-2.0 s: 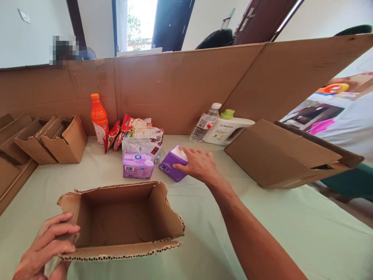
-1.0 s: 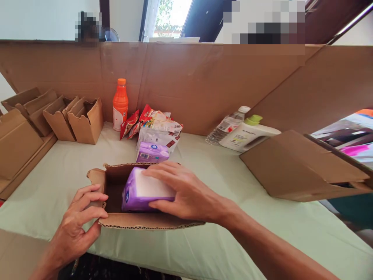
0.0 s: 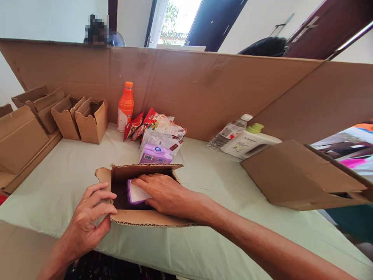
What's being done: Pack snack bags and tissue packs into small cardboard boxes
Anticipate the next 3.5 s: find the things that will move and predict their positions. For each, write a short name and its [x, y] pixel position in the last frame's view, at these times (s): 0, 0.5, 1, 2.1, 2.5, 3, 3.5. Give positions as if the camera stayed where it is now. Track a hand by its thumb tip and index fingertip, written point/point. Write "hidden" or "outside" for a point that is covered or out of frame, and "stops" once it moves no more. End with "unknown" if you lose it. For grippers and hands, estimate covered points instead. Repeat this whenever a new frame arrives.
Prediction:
small open-flap cardboard box: [146, 197] [151, 195] [151, 195] [155, 193] [149, 193] [146, 192] [142, 192]
purple tissue pack: [142, 192] [148, 195] [155, 188] [155, 188] hidden hidden hidden
left hand: [104, 210]/[116, 216] [106, 211]/[118, 201] [116, 214]/[118, 187] [120, 200]/[120, 181] [117, 196]/[126, 186] stops
right hand: [147, 199]/[131, 184] [155, 202]/[141, 185] [181, 185]/[172, 168] [187, 178]/[184, 157] [169, 193]/[162, 181] [165, 218]/[157, 179] [161, 214]/[150, 177]

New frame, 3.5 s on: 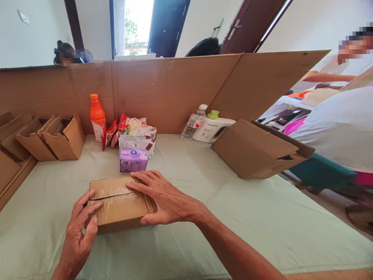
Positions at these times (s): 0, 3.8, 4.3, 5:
small open-flap cardboard box: [121, 205] [256, 172] [248, 174] [244, 174]
left hand: [92, 216]/[101, 205] [129, 244]/[136, 232] [127, 246]/[136, 233] [121, 252]/[128, 235]
right hand: [141, 224]/[126, 187] [270, 168]/[282, 161] [267, 175]/[267, 166] [126, 206]/[119, 198]

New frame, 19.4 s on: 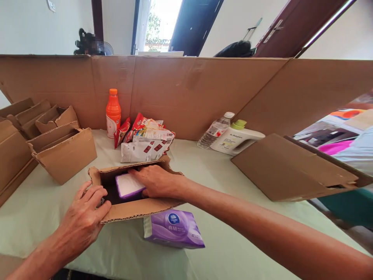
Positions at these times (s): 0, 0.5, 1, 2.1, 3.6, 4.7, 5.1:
purple tissue pack: [131, 186] [130, 179] [121, 188] [118, 185] stops
purple tissue pack: [173, 229] [173, 229] [173, 229] hidden [146, 181] [152, 184] [152, 184]
left hand: [99, 209]/[110, 208] [97, 209]/[110, 206] [93, 210]/[109, 207] [98, 208]/[107, 209] [100, 210]/[109, 208] [96, 199]/[103, 191] [104, 200]/[105, 195]
right hand: [145, 190]/[133, 176] [139, 185]/[134, 172] [136, 194]/[129, 173] unknown

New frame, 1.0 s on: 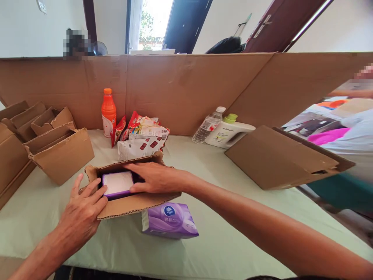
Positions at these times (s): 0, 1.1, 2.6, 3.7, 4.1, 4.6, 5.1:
small open-flap cardboard box: [129, 187] [127, 187] [128, 185] [130, 184] [131, 183] [132, 180] [127, 179]
purple tissue pack: [170, 221] hidden [141, 176] [147, 179] stops
left hand: [92, 208]/[107, 204] [96, 206]/[105, 205] [98, 207]/[107, 204] [93, 196]/[100, 189] [101, 197]/[103, 193] [102, 197]/[105, 198] [101, 193]/[103, 190]

